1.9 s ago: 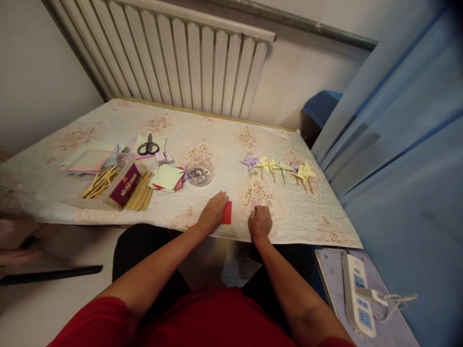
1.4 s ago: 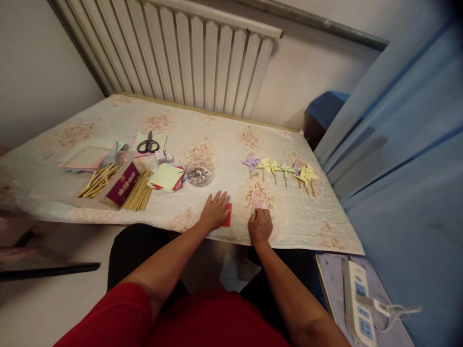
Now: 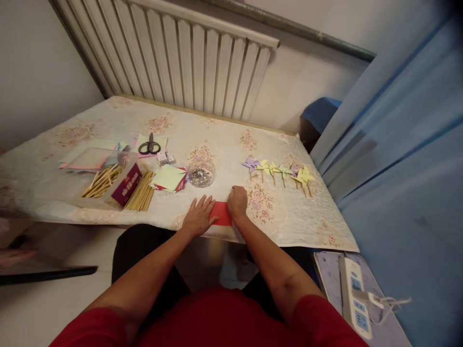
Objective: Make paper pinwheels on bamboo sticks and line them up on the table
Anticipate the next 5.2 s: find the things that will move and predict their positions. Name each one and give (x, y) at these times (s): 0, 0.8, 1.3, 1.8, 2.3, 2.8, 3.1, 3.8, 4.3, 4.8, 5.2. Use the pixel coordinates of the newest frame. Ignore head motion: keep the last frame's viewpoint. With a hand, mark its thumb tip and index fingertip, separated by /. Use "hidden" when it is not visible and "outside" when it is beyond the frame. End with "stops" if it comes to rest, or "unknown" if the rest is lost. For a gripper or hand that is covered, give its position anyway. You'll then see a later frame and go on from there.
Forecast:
red square paper: (221, 214) (221, 214) (221, 214) (221, 214) (221, 214) (221, 214) (221, 214) (221, 214) (221, 214) (214, 218) (213, 230)
right hand: (235, 191)/(232, 188) (225, 191)/(227, 185) (230, 204)/(230, 194) (218, 236)/(221, 216) (224, 239)/(225, 221) (225, 238)/(225, 219) (226, 238)/(225, 220) (238, 211)/(239, 204) (231, 207)/(231, 208) (227, 212)/(230, 212) (223, 217)/(227, 217)

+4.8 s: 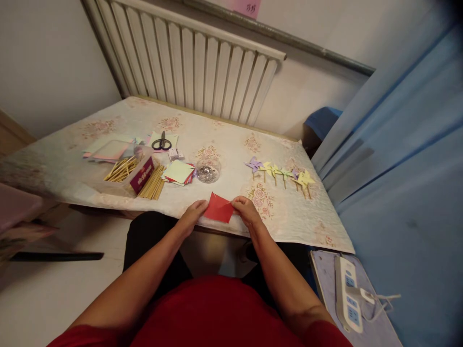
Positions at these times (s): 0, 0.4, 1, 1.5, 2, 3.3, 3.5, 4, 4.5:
red square paper: (219, 208) (218, 217) stops
left hand: (209, 202)/(211, 202) (218, 212)/(220, 208) (220, 212)/(220, 209) (205, 218)/(209, 205) (205, 220)/(208, 221) (215, 219)/(211, 220) (215, 218)/(211, 220) (215, 218)/(213, 221) (216, 215)/(208, 209)
right hand: (231, 204)/(234, 204) (228, 207)/(231, 208) (225, 211)/(219, 211) (228, 209)/(223, 207) (223, 217)/(221, 210) (218, 222)/(218, 217) stops

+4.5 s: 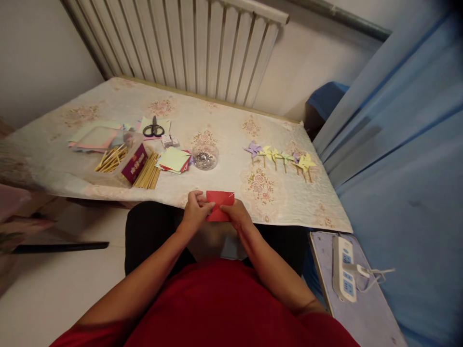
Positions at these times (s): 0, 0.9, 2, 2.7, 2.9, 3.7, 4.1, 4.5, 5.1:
red square paper: (219, 205) (215, 205) (211, 207) (210, 207) (210, 207) (209, 206) (210, 207) (211, 206) (215, 208)
left hand: (214, 203)/(206, 196) (214, 206)/(213, 202) (214, 208)/(215, 204) (214, 210)/(213, 210) (213, 210)/(212, 210) (212, 210)/(212, 210) (212, 210)/(212, 209) (212, 208)/(213, 204) (216, 212)/(217, 209)
right hand: (220, 207)/(219, 204) (220, 208)/(218, 202) (218, 217)/(216, 215) (216, 212)/(218, 214) (216, 213)/(218, 214) (214, 213)/(216, 215) (213, 212)/(216, 214) (224, 201)/(224, 203) (215, 212)/(214, 207)

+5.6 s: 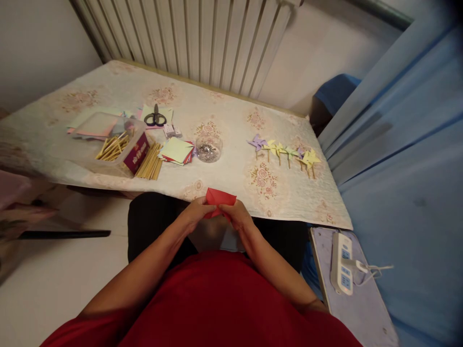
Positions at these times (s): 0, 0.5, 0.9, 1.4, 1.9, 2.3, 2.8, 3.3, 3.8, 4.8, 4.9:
left hand: (220, 208)/(221, 203) (218, 212)/(219, 210) (219, 216)/(222, 214) (217, 199)/(217, 203) (222, 203)/(221, 198) (219, 204)/(218, 198) (217, 203)/(217, 197) (218, 205)/(218, 201) stops
right hand: (219, 205)/(220, 205) (227, 202)/(223, 203) (221, 211)/(220, 212) (221, 206)/(220, 207) (219, 201)/(219, 201) (219, 201)/(218, 200) (227, 204)/(227, 196) (220, 214)/(216, 213) (218, 206)/(220, 211) stops

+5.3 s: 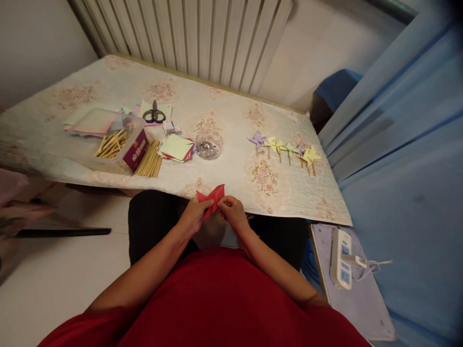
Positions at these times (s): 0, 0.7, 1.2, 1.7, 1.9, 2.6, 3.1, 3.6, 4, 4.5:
red square paper: (213, 200) (213, 201) (213, 200) (214, 200) (214, 200) (214, 201) (213, 201) (218, 207) (219, 211) (217, 202)
left hand: (215, 202)/(215, 199) (215, 203)/(215, 200) (215, 203)/(215, 201) (217, 203)/(216, 200) (216, 203)/(216, 199) (218, 204)/(217, 200) (218, 205)/(217, 199) (217, 211)/(218, 207) (218, 215)/(221, 213) (219, 204)/(218, 200)
right hand: (218, 203)/(220, 206) (218, 204)/(220, 206) (218, 203)/(220, 205) (218, 202)/(221, 206) (217, 202)/(221, 206) (217, 202)/(221, 206) (217, 202)/(221, 207) (229, 197)/(231, 189) (221, 211)/(223, 214) (219, 202)/(221, 203)

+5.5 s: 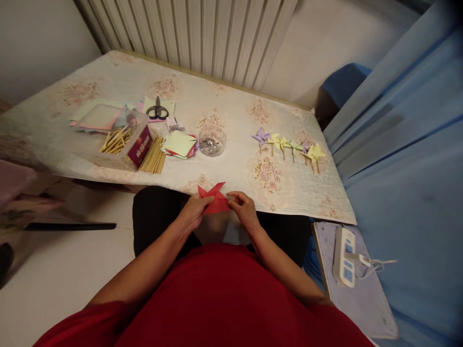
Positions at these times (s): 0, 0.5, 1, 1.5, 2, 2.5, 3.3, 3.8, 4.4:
right hand: (228, 202)/(226, 195) (227, 209)/(222, 205) (223, 207)/(223, 208) (223, 207)/(225, 209) (223, 206)/(226, 208) (222, 206)/(221, 206) (220, 206)/(221, 209) (221, 203)/(223, 206) (222, 203)/(224, 206)

